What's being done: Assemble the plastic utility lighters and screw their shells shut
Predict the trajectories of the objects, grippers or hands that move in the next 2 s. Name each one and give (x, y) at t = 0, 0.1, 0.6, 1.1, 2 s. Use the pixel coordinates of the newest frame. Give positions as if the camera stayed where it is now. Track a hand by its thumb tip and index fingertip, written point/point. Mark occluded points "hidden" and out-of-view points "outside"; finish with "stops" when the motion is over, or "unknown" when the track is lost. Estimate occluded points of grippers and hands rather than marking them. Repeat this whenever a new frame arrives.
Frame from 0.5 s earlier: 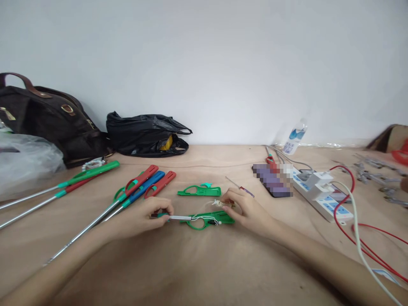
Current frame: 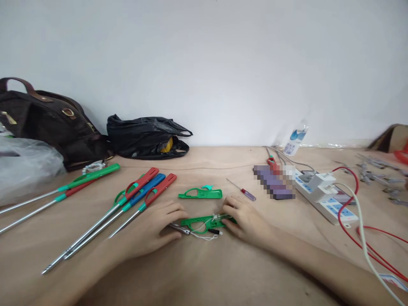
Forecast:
metal lighter tube with wires and igniter: (180, 229) (181, 228) (189, 228) (187, 226) (187, 218)
left hand: (180, 229)/(188, 223) (183, 228)/(191, 225) (190, 227)/(191, 230) (187, 224)/(186, 229) (183, 218)/(190, 220)

